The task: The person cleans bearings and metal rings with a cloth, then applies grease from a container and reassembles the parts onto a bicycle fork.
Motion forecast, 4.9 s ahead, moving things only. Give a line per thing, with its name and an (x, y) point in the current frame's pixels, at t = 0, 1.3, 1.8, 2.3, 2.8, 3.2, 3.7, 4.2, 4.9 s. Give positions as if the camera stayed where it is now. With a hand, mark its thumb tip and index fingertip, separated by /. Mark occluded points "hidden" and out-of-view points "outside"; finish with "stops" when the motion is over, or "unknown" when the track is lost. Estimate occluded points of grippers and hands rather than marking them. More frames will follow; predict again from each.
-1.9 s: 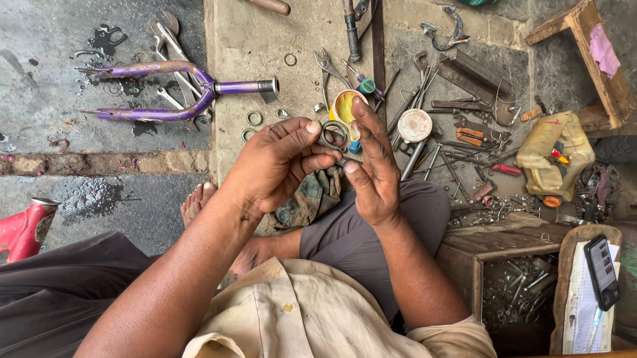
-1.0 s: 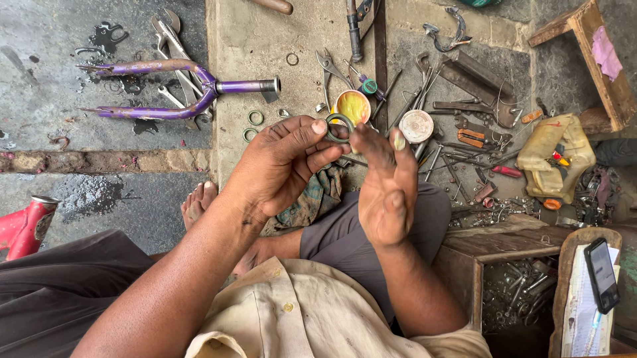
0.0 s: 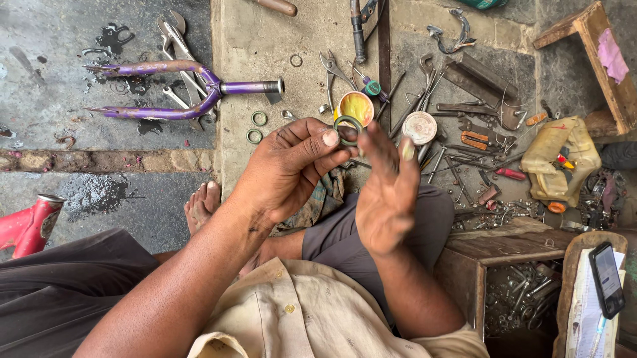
thin dark bearing ring: (347, 130) (284, 129) stops
shiny steel threaded headset cup: (281, 86) (281, 86) (281, 86) (281, 87) (284, 89) (281, 90) (282, 98) (282, 104) (280, 92)
left hand: (327, 135)/(329, 138) (259, 106)/(255, 107) (268, 97)/(259, 61) (236, 100)/(220, 71) (239, 105)/(223, 73) (283, 108)/(272, 71) (278, 90)/(278, 82) (275, 107)/(276, 97) (257, 104)/(261, 89)
right hand: (416, 219)/(407, 137) (406, 114)/(398, 95) (312, 102)/(336, 67) (281, 80)/(306, 62) (286, 84)/(308, 56) (297, 87)/(312, 49) (328, 112)/(345, 82) (319, 111)/(337, 79) (277, 97)/(296, 66)

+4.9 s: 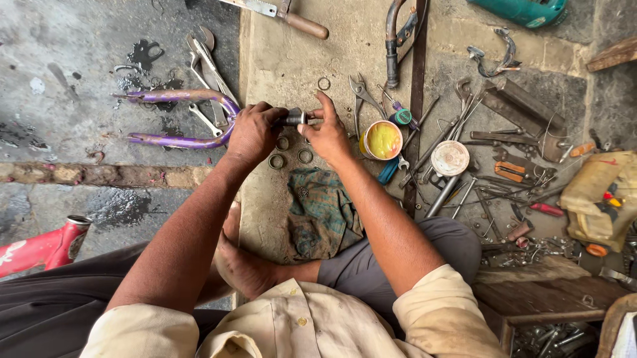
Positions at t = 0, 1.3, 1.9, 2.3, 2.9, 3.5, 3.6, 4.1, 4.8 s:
purple bicycle fork: (241, 119) (237, 120) (231, 117) (231, 117) (233, 174) (243, 188) (237, 206) (255, 173) (247, 172)
shiny steel threaded headset cup: (304, 118) (301, 130) hidden hidden (311, 178) hidden hidden hidden hidden
left hand: (280, 129)/(285, 115) (294, 145)/(291, 107) (277, 136)/(241, 86) (265, 131)/(234, 87) (259, 194)/(239, 181) (268, 210)/(251, 193) (256, 226)/(241, 212) (263, 171)/(251, 157) (251, 168)/(245, 151)
right hand: (300, 123)/(321, 92) (316, 120)/(333, 93) (307, 110)/(325, 88) (303, 100)/(315, 63) (302, 171)/(283, 163) (321, 159)/(334, 127) (309, 192)/(302, 175) (336, 141)/(365, 116) (326, 146)/(346, 129)

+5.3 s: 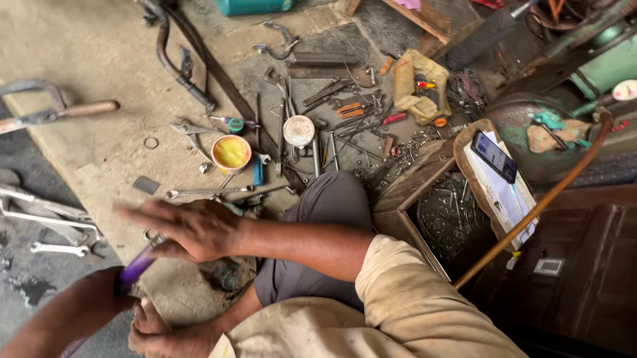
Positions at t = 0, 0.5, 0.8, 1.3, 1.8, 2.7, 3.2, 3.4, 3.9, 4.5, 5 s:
purple bicycle fork: (117, 286) (78, 275) (63, 284) (59, 295) (55, 331) (70, 291) (23, 215) (2, 229) stops
shiny steel threaded headset cup: hidden hidden hidden hidden hidden (165, 204) (181, 194) (180, 190) (185, 203) (142, 223) (148, 237)
left hand: (136, 290)/(131, 279) (98, 263)/(80, 257) (95, 265)/(81, 259) (100, 275)/(87, 272) (120, 313)/(115, 312) (102, 280)/(101, 280) (44, 219)/(12, 201) (100, 198)/(94, 199) (187, 206)/(183, 205) (105, 226)/(136, 223) (108, 232)/(149, 230)
right hand: (154, 243)/(137, 200) (156, 195)/(175, 172) (138, 209)/(141, 176) (144, 208)/(155, 181) (154, 273)/(121, 256) (169, 205)/(158, 183) (193, 143)/(168, 136) (199, 140)/(171, 132) (208, 162)/(184, 139) (217, 204)/(159, 175) (204, 278)/(176, 203)

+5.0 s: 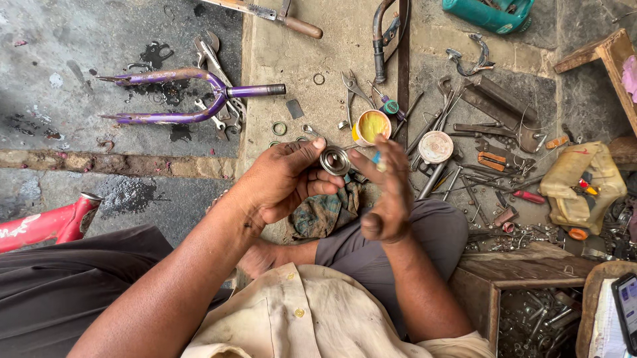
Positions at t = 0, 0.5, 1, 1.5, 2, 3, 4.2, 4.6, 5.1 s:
shiny steel threaded headset cup: (334, 160) (339, 166) (341, 168) (344, 173) (343, 167) (262, 139) (291, 132) (297, 130) (332, 155)
left hand: (318, 139)/(335, 156) (325, 142)/(338, 160) (326, 143)/(342, 159) (329, 148)/(345, 166) (327, 145)/(340, 159) (252, 123)/(257, 131) (281, 128)/(286, 132) (283, 127)/(291, 132) (311, 143)/(324, 152)
right hand: (369, 218)/(387, 150) (349, 209)/(353, 152) (427, 192)/(368, 160) (420, 191)/(358, 173) (419, 182)/(351, 168) (297, 102)/(287, 78) (383, 145)/(374, 114) (390, 136)/(381, 122) (372, 163)/(362, 144)

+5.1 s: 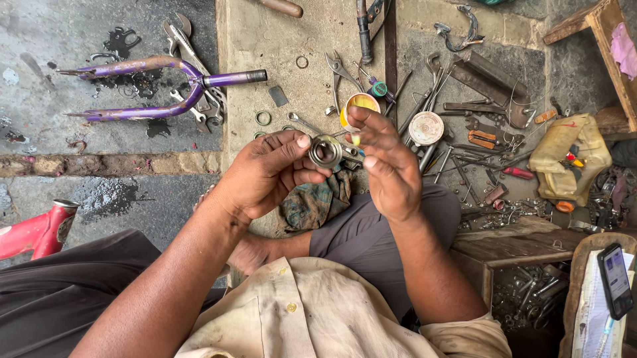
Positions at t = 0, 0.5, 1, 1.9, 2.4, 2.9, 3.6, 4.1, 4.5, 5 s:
shiny steel threaded headset cup: (324, 151) (328, 165) (328, 168) (340, 161) (340, 153) (341, 159) (342, 158) (334, 146) (338, 151) (333, 138)
left hand: (302, 139)/(316, 148) (307, 144)/(323, 158) (310, 146)/(325, 157) (316, 146)/(330, 158) (316, 152)/(326, 152) (318, 157)/(327, 157) (328, 168)/(330, 163) (314, 150)/(320, 148) (315, 152)/(323, 149) (326, 154)/(323, 145)
right hand: (368, 159)/(357, 139) (359, 175)/(345, 163) (400, 171)/(340, 161) (428, 178)/(352, 163) (417, 201)/(359, 145) (434, 208)/(369, 155) (401, 166)/(368, 147) (425, 199)/(350, 166) (405, 210)/(359, 152) (412, 187)/(345, 157)

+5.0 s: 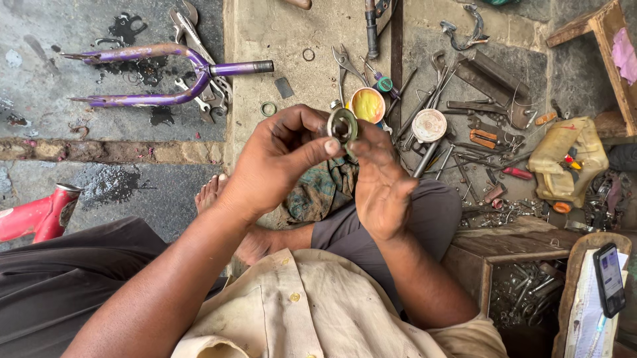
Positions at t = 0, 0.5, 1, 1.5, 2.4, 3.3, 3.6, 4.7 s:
shiny steel threaded headset cup: (342, 128) (336, 142) (332, 148) (338, 146) (290, 115) (323, 142) (325, 148) (331, 150)
left hand: (334, 144)/(331, 135) (322, 144)/(331, 142) (309, 128)/(327, 143) (313, 132)/(325, 143) (278, 109)/(284, 117) (302, 126)/(318, 140) (306, 127)/(320, 140) (310, 130)/(326, 142)
right hand: (420, 179)/(354, 149) (329, 161)/(386, 100) (373, 195)/(349, 138) (417, 165)/(346, 144) (371, 134)/(363, 98) (361, 159)/(348, 134) (353, 160)/(339, 145) (351, 178)/(348, 149)

